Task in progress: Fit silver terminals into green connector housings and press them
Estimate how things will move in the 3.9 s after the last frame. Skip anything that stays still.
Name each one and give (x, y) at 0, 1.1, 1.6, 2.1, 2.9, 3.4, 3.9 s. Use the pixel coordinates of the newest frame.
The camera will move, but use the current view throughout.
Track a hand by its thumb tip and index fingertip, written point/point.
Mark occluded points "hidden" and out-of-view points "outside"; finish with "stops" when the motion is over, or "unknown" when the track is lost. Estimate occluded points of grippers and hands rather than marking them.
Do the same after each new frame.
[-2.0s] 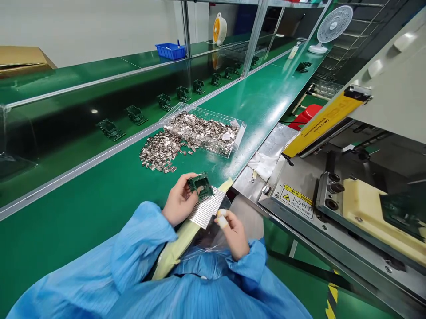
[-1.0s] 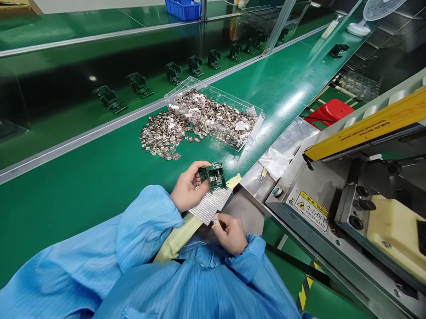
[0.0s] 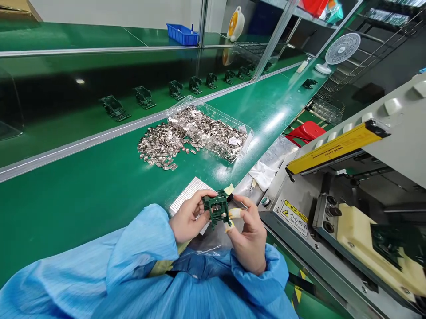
green connector housing: (217, 206) (220, 210) (219, 208) (219, 210) (219, 216) (224, 220) outside
left hand: (214, 211)/(216, 197) (214, 214)/(218, 199) (215, 214)/(216, 198) (216, 215)/(216, 200) (214, 219)/(219, 205) (223, 225)/(225, 206) (391, 277)/(405, 237)
right hand: (227, 218)/(226, 216) (218, 210)/(218, 208) (219, 210)/(218, 208) (218, 210)/(223, 209) (215, 219)/(229, 212) (229, 239)/(235, 206) outside

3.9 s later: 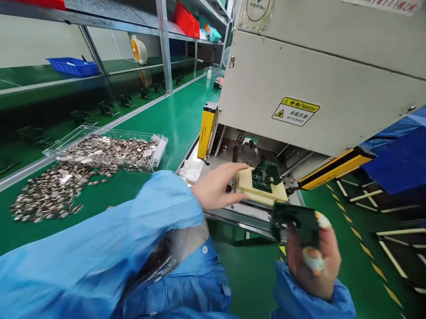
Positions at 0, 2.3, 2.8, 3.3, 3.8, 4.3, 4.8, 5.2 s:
green connector housing: (266, 175) outside outside stops
green connector housing: hidden hidden hidden outside outside (9, 267) (17, 264) (12, 268)
small silver terminal: hidden hidden hidden (47, 243) (68, 258) (67, 257) hidden hidden
left hand: (247, 199)/(249, 169) outside outside outside (60, 268)/(44, 248) (53, 270)/(42, 250) (50, 267)/(47, 250) (53, 264)/(58, 248)
right hand: (306, 243)/(309, 211) (75, 199)/(78, 201) (74, 196)/(66, 198) (40, 250)/(55, 243) (70, 263)/(66, 262) (67, 262)/(65, 260) (65, 265)/(56, 264) (65, 264)/(68, 253)

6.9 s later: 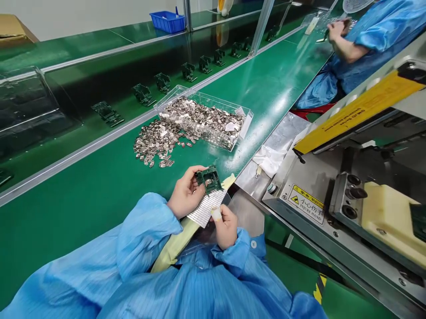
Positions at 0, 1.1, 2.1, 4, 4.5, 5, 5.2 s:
green connector housing: (419, 222) (419, 222) (419, 222) (270, 220) (268, 218) (77, 126) (86, 120)
green connector housing: (208, 180) (201, 187) (205, 194) hidden hidden hidden hidden
left hand: (208, 184)/(207, 170) (203, 189)/(203, 178) (206, 198)/(206, 184) (271, 244)/(279, 211) (271, 230)/(279, 203) (79, 127)/(53, 122) (86, 123)/(61, 114)
right hand: (214, 208)/(211, 220) (230, 209)/(225, 207) (216, 198)/(224, 178) unknown

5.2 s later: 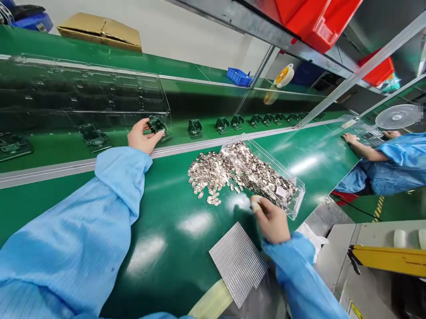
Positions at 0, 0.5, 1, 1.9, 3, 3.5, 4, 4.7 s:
green connector housing: (157, 127) (176, 131) stops
green connector housing: (95, 137) (95, 137) (96, 134) (252, 287) (242, 290) (251, 287) (265, 254) (262, 252)
small silver terminal: hidden hidden (266, 252) (247, 296) hidden hidden hidden hidden
left hand: (162, 133)/(148, 119) (138, 150)/(130, 146) (118, 147)/(96, 132) (253, 309)/(246, 264) (236, 295)/(240, 271) (251, 289)/(245, 263) (265, 260)/(258, 237) (259, 257)/(255, 235)
right hand: (254, 206)/(248, 202) (242, 197)/(242, 196) (268, 266)/(271, 253) (253, 298)/(268, 291) (241, 291)/(256, 284) (269, 308)/(266, 300) (251, 282)/(245, 287) (246, 293)/(243, 301)

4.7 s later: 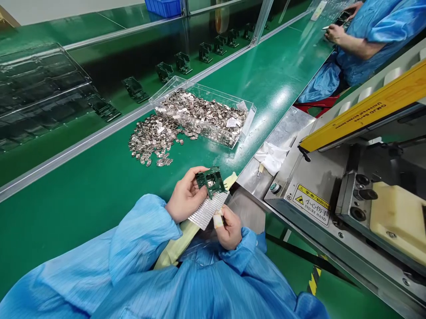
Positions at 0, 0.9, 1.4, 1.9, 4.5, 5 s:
green connector housing: outside outside outside outside (97, 134) (88, 121)
green connector housing: (211, 182) (196, 195) (198, 198) (202, 207) hidden hidden
left hand: (211, 187)/(208, 171) (208, 197)/(208, 181) (209, 200)/(211, 182) (210, 204)/(212, 186) (90, 138)/(72, 125) (75, 124)/(50, 112)
right hand: (213, 217)/(215, 223) (229, 207)/(225, 202) (216, 199)/(212, 195) (224, 207)/(228, 187) unknown

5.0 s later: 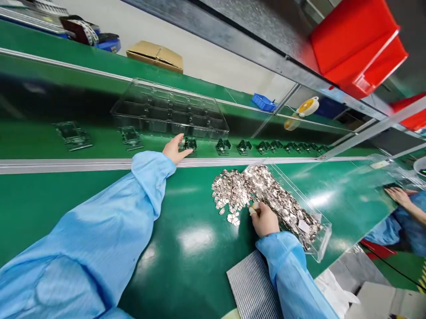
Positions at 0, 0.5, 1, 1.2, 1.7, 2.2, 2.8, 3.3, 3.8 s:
green connector housing: (131, 137) (131, 137) (185, 186) (251, 278) outside outside outside outside (292, 313)
small silver terminal: hidden (264, 237) (269, 289) (278, 310) outside hidden hidden hidden hidden
left hand: (191, 151)/(185, 136) (133, 152)/(112, 132) (193, 201)/(180, 183) (253, 307)/(243, 256) outside/(276, 308) outside/(270, 304) outside/(259, 299) outside/(261, 313) outside/(278, 282)
right hand: (253, 212)/(252, 211) (268, 242)/(265, 236) (273, 295)/(279, 286) outside/(294, 308) outside outside outside outside outside

